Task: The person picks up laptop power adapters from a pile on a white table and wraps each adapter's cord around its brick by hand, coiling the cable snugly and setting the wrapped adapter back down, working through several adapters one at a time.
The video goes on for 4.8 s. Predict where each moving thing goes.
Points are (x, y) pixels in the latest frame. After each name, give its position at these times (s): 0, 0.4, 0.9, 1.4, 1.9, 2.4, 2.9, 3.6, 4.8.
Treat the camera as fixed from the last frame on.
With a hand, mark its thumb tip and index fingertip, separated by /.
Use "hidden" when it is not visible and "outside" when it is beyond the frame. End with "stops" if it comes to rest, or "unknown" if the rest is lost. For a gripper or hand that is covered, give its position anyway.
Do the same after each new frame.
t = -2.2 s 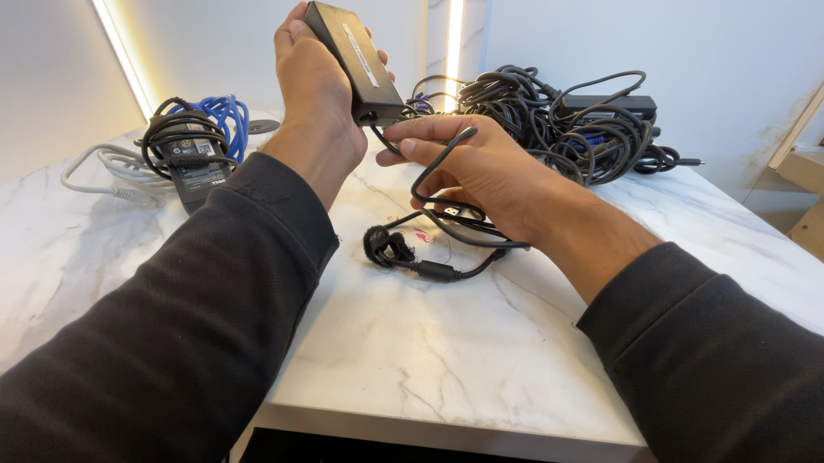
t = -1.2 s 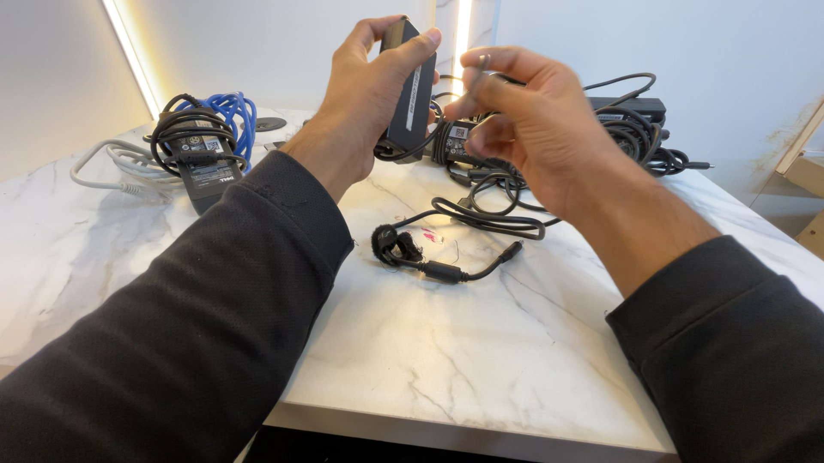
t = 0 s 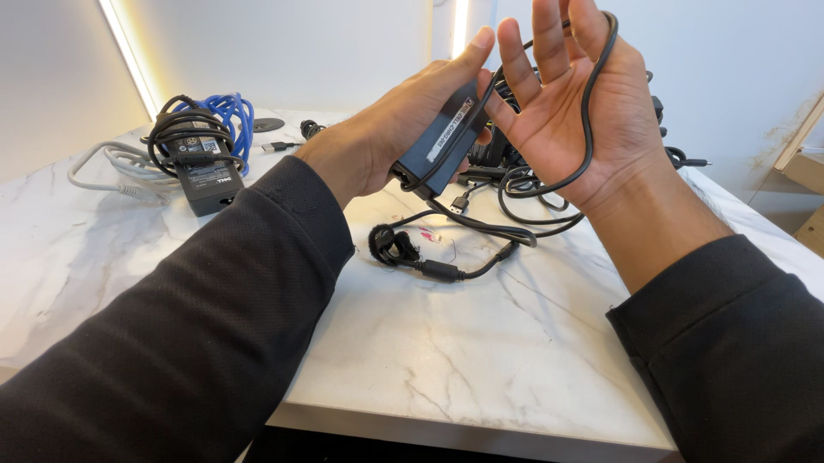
black laptop power adapter with cord: (443, 139) (453, 143) (432, 128) (436, 150) (447, 158) (449, 152) (450, 127) (419, 84) (374, 82)
left hand: (480, 32)/(493, 86) (483, 150)/(476, 79) (466, 117)/(460, 70) (480, 135)/(487, 103) (492, 117)/(506, 111) (503, 97)/(478, 108) (483, 49)/(471, 79) (385, 7)/(408, 48) (313, 32)/(336, 67)
right hand: (587, 4)/(562, 7) (575, 31)/(573, 24) (557, 57)/(558, 31) (520, 68)/(519, 39) (530, 52)/(539, 7) (526, 58)/(532, 25) (497, 75)/(479, 82) (476, 78)/(453, 71) (383, 112)/(390, 151)

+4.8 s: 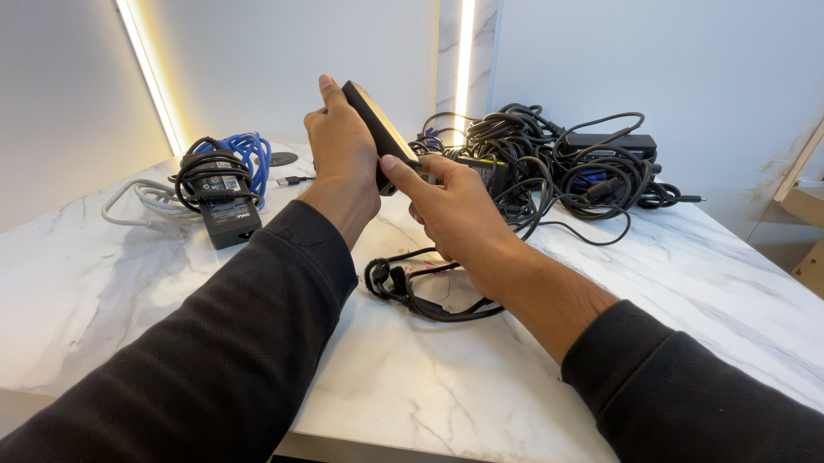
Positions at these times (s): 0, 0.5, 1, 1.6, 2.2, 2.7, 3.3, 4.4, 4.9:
black laptop power adapter with cord: (380, 131) (386, 117) (363, 133) (314, 125) (386, 143) (397, 179) (402, 189) (426, 218) (431, 194)
black USB cable with inline switch: hidden hidden hidden hidden (442, 231) (479, 236) (487, 258) (486, 256) (478, 262)
left hand: (324, 87)/(345, 114) (340, 55)/(396, 83) (324, 79)/(362, 112) (293, 64)/(314, 105) (423, 115)/(401, 132) (389, 104)/(415, 172) (414, 115)/(436, 186) (473, 197)/(465, 202) (448, 126)/(482, 181)
right hand: (388, 162)/(395, 195) (418, 133)/(413, 173) (383, 170)/(383, 204) (383, 202)/(390, 209) (403, 189)/(421, 188) (422, 181)/(459, 171) (423, 167)/(476, 121) (499, 92)/(505, 116) (495, 106)/(488, 107)

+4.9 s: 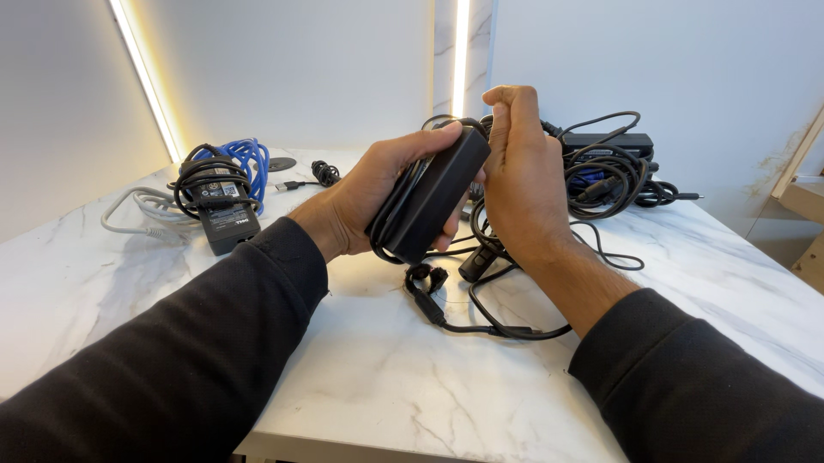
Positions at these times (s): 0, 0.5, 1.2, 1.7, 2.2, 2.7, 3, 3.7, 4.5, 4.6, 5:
black laptop power adapter with cord: (433, 193) (421, 152) (375, 130) (364, 136) (369, 132) (369, 126) (370, 124) (389, 91) (442, 142) (442, 149) (444, 152)
black USB cable with inline switch: (482, 260) (465, 257) (457, 267) (454, 265) (456, 266) (453, 267) (456, 265) (457, 264) (457, 259) stops
left hand: (449, 124)/(484, 179) (409, 83)/(447, 119) (332, 86)/(375, 99) (320, 95)/(353, 113) (330, 84)/(346, 107) (356, 70)/(378, 90) (380, 82)/(383, 91) (433, 106)/(405, 81) (456, 181)/(438, 121) (452, 182)/(435, 125) (463, 191)/(444, 138)
right hand: (496, 103)/(489, 104) (458, 120)/(441, 114) (420, 163)/(407, 155) (407, 168)/(394, 180) (388, 151)/(402, 188) (399, 159)/(398, 175) (404, 147)/(414, 181) (410, 156)/(406, 189) (464, 94)/(428, 147) (448, 104)/(432, 158) (428, 129)/(434, 159)

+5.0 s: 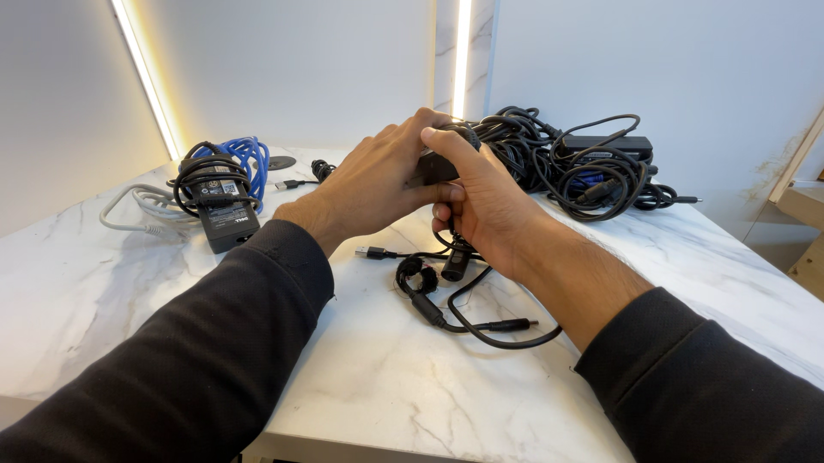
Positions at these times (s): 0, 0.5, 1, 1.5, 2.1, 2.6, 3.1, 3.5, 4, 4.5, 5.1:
black laptop power adapter with cord: (444, 154) (460, 134) (455, 128) (446, 131) (434, 143) (433, 140) (433, 133) (408, 115) (410, 118) (458, 124) (475, 158)
left hand: (462, 193)/(445, 141) (441, 160)/(363, 100) (426, 103)/(450, 151) (428, 106)/(428, 146) (436, 130)/(420, 140) (432, 135)/(410, 127) (436, 142)/(409, 115) (413, 117)/(381, 100) (418, 119)/(383, 99) (457, 133)/(437, 116) (474, 153)/(463, 153)
right hand: (429, 132)/(434, 161) (463, 114)/(459, 141) (454, 118)/(452, 138) (434, 130)/(441, 151) (456, 123)/(457, 157) (443, 139)/(458, 167) (445, 148)/(459, 145) (488, 146)/(489, 137) (472, 148)/(462, 139) (499, 131)/(479, 133) (489, 135)/(476, 144)

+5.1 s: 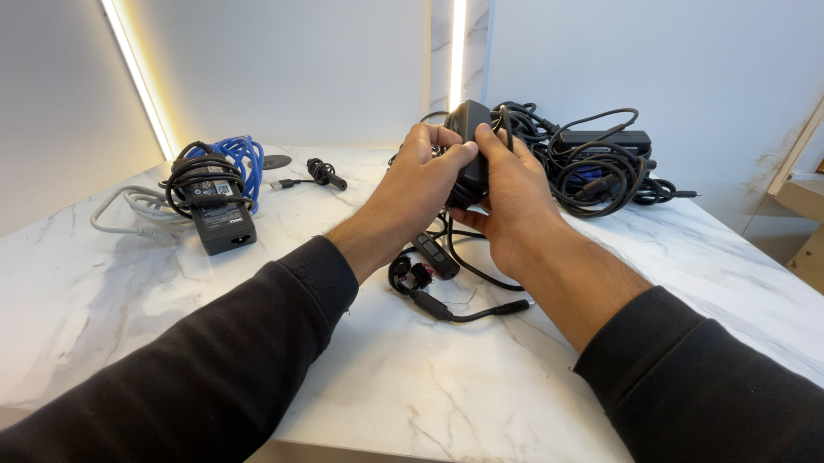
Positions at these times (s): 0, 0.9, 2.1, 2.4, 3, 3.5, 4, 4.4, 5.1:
black laptop power adapter with cord: (469, 152) (385, 143) (333, 133) (341, 127) (328, 127) (352, 120) (367, 127) (352, 127) (348, 132)
black USB cable with inline switch: (435, 255) (429, 250) (354, 258) stops
left hand: (468, 146)/(457, 148) (375, 112)/(360, 111) (300, 110)/(331, 118) (307, 100)/(329, 102) (304, 86)/(321, 102) (344, 84)/(326, 88) (366, 93)/(339, 85) (339, 88)/(328, 91) (316, 96)/(321, 88)
right hand: (483, 129)/(469, 138) (422, 139)/(405, 138) (410, 156)/(419, 159) (383, 207)/(415, 165) (384, 238)/(359, 181) (371, 174)/(397, 130) (398, 171)/(396, 156) (423, 151)/(411, 135) (420, 150)/(383, 137)

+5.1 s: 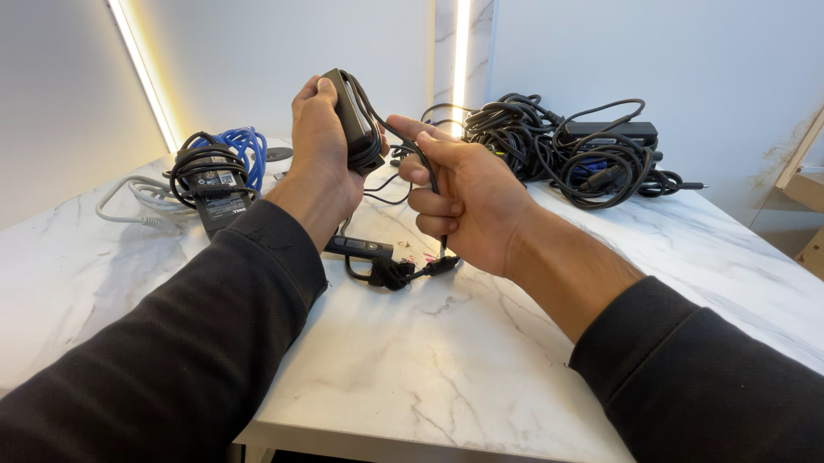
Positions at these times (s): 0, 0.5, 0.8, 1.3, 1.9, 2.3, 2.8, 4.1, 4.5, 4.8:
black laptop power adapter with cord: (353, 121) (351, 123) (350, 121) (348, 113) (367, 118) (371, 116) (362, 125) (343, 126) (349, 126) (367, 122)
left hand: (321, 84)/(326, 77) (315, 89)/(322, 82) (317, 85)/(316, 75) (311, 75)/(322, 74) (333, 95)/(384, 102) (345, 51)/(379, 91) (339, 63)/(364, 96) (298, 58)/(342, 93) (301, 63)/(359, 96) (321, 59)/(365, 92)
right hand: (427, 139)/(389, 126) (412, 152)/(379, 133) (415, 146)/(382, 130) (392, 161)/(395, 142) (380, 174)/(394, 148) (386, 179)/(405, 137) (382, 180)/(395, 147) (383, 162)/(386, 150) (377, 171)/(382, 152) (395, 178)/(390, 169)

